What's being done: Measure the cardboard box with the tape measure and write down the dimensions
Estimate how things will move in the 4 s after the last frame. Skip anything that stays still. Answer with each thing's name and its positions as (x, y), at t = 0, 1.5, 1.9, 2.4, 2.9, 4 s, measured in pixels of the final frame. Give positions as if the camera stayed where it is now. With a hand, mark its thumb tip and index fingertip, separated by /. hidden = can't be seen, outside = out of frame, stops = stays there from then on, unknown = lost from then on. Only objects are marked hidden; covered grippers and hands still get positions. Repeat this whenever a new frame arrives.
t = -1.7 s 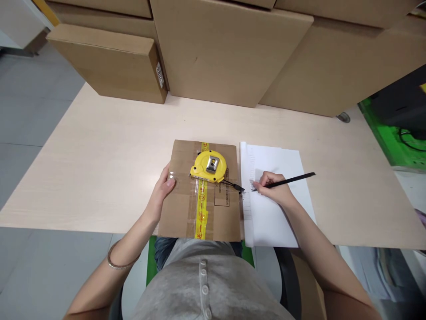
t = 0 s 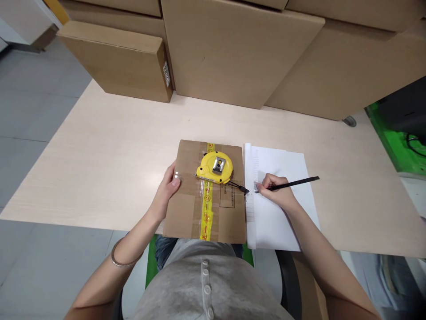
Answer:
small cardboard box with yellow tape: (207, 192) (207, 191) (207, 192) (207, 191) (209, 191) (192, 185)
yellow tape measure: (216, 167) (216, 167) (216, 167) (216, 167) (216, 167) (268, 157)
black pen: (288, 184) (288, 184) (289, 184) (286, 177) (270, 173) (271, 183)
left hand: (179, 175)/(184, 159) (178, 175)/(183, 159) (177, 176)/(183, 160) (178, 176)/(184, 161) (180, 179)/(175, 154) (127, 200)/(125, 160)
right hand: (255, 185)/(270, 190) (255, 185)/(269, 190) (256, 186)/(269, 190) (258, 179)/(272, 188) (267, 158)/(273, 169) (258, 158)/(252, 149)

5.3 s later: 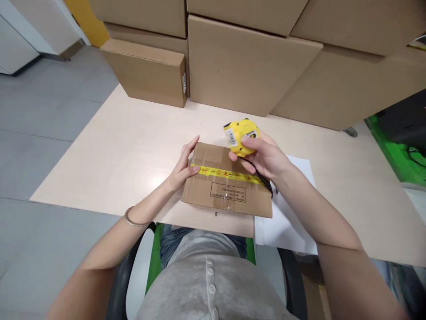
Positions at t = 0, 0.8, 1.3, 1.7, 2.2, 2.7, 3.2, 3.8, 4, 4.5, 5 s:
small cardboard box with yellow tape: (226, 180) (228, 180) (227, 180) (226, 180) (228, 180) (227, 180) (226, 180) (228, 177) (224, 177) (234, 159) (235, 165)
yellow tape measure: (242, 137) (249, 157) (289, 164) (289, 163) (289, 163) (289, 164) (216, 157) (301, 153) (289, 174) (307, 186) (311, 151)
left hand: (199, 168)/(199, 138) (196, 168)/(205, 145) (196, 166)/(205, 149) (195, 166)/(204, 148) (196, 166)/(204, 147) (195, 166)/(203, 145) (194, 167)/(196, 140) (197, 160)/(205, 148) (194, 150)/(215, 153) (183, 172)/(190, 128) (190, 182)/(196, 142)
right hand: (237, 139)/(233, 132) (239, 164)/(234, 154) (276, 170)/(273, 160) (276, 171)/(273, 161) (275, 170)/(274, 161) (273, 170)/(271, 159) (211, 166)/(209, 152) (278, 146)/(290, 150) (279, 163)/(282, 175) (296, 183)/(296, 176) (285, 160)/(303, 141)

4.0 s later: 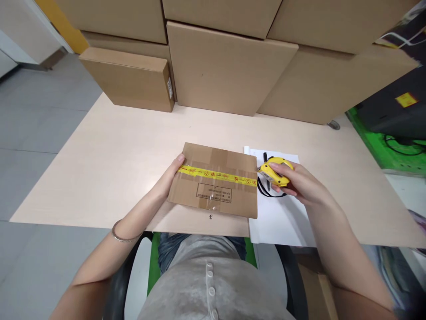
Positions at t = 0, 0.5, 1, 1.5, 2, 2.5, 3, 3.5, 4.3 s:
small cardboard box with yellow tape: (216, 180) (223, 162) (223, 168) (220, 174) (221, 172) (223, 166) (223, 166) (223, 166) (227, 180)
yellow tape measure: (278, 172) (294, 183) (293, 150) (179, 150) (214, 152) (298, 158) (294, 155) (298, 154) (238, 133)
left hand: (183, 155)/(205, 157) (171, 179)/(177, 134) (180, 189)/(183, 148) (179, 193)/(173, 146) (177, 197)/(180, 154) (176, 195)/(183, 156) (177, 194)/(183, 156) (178, 195)/(180, 152) (199, 204)/(207, 180)
right hand: (267, 162)/(271, 173) (283, 181)/(283, 174) (269, 160)/(284, 140) (174, 158)/(174, 150) (205, 161)/(202, 151) (280, 169)/(281, 154) (278, 167)/(279, 151) (277, 166)/(279, 150) (222, 146)/(229, 125)

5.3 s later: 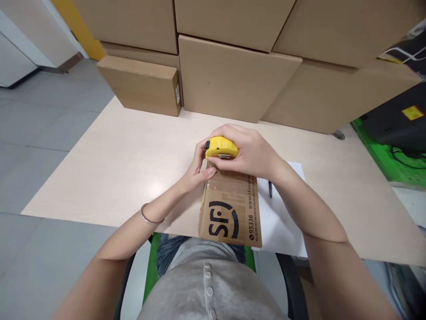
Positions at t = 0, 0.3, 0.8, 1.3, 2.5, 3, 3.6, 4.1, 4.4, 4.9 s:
small cardboard box with yellow tape: (231, 194) (232, 192) (231, 192) (231, 192) (218, 195) (221, 198) stops
yellow tape measure: (222, 148) (254, 151) (280, 157) (280, 156) (223, 173) (227, 176) stops
black pen: (270, 185) (270, 185) (270, 185) (270, 185) (270, 185) (270, 177) (303, 187) (292, 197) stops
left hand: (213, 171)/(214, 138) (213, 174)/(222, 144) (213, 172)/(227, 152) (213, 172)/(224, 146) (192, 180)/(195, 161) (195, 182)/(198, 162) stops
right hand: (211, 156)/(208, 146) (238, 160)/(239, 148) (263, 166)/(266, 153) (263, 167)/(266, 153) (212, 166)/(214, 157) (268, 181)/(279, 193) (273, 185)/(280, 195) (257, 194)/(267, 200) stops

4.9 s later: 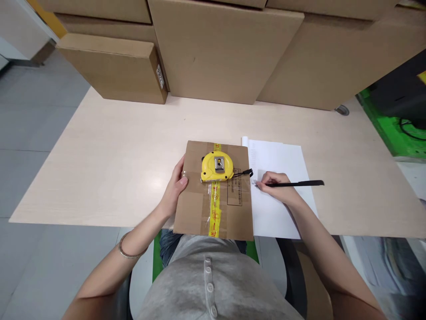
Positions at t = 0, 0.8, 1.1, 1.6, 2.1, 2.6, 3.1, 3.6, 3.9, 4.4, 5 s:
small cardboard box with yellow tape: (215, 189) (215, 189) (216, 189) (216, 189) (217, 190) (218, 191) (216, 190) (216, 189) (215, 192) (216, 189) (214, 168)
yellow tape measure: (217, 166) (217, 166) (217, 166) (217, 166) (217, 166) (217, 166) (217, 166) (217, 166) (216, 168) (260, 126) (312, 165)
black pen: (291, 184) (288, 184) (291, 186) (291, 186) (290, 187) (291, 187) (273, 165) (264, 168) stops
left hand: (187, 175)/(190, 155) (186, 175)/(191, 154) (186, 175)/(191, 156) (186, 175)/(191, 156) (187, 177)/(192, 157) (186, 177)/(189, 155) (186, 177)/(191, 156) (187, 179)/(189, 154) (185, 216)/(182, 169) (197, 236)/(173, 202) (140, 160)/(164, 140)
right hand: (253, 183)/(266, 189) (251, 183)/(265, 188) (251, 183)/(267, 189) (252, 182)/(266, 188) (251, 183)/(265, 189) (251, 184)/(266, 189) (258, 171)/(275, 185) (250, 153)/(251, 152) (211, 184)/(212, 159) (242, 131)/(248, 123) (288, 161)/(300, 153)

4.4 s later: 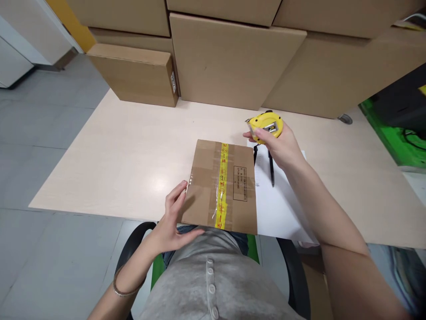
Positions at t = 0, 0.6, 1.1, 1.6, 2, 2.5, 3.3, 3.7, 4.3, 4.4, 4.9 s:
small cardboard box with yellow tape: (222, 185) (221, 164) (218, 168) (220, 174) stops
yellow tape measure: (266, 127) (313, 162) (291, 182) (213, 130) (185, 145) (253, 150) (279, 151) (279, 151) (234, 145) (217, 148) (203, 154)
left hand: (202, 230)/(183, 193) (155, 153)/(176, 137) (187, 164)/(189, 145) (187, 165)/(189, 143) (185, 168)/(183, 140) (184, 169)/(194, 151) (185, 168)/(194, 152) (185, 168)/(194, 152) (186, 169)/(180, 133) (187, 169)/(185, 137) (186, 169)/(187, 140)
right hand: (249, 131)/(253, 125) (291, 158)/(303, 153) (278, 177)/(291, 175) (199, 141)/(207, 127) (181, 154)/(182, 147) (242, 159)/(244, 148) (267, 161)/(270, 148) (267, 161)/(270, 148) (223, 157)/(232, 143) (206, 160)/(213, 147) (197, 164)/(195, 152)

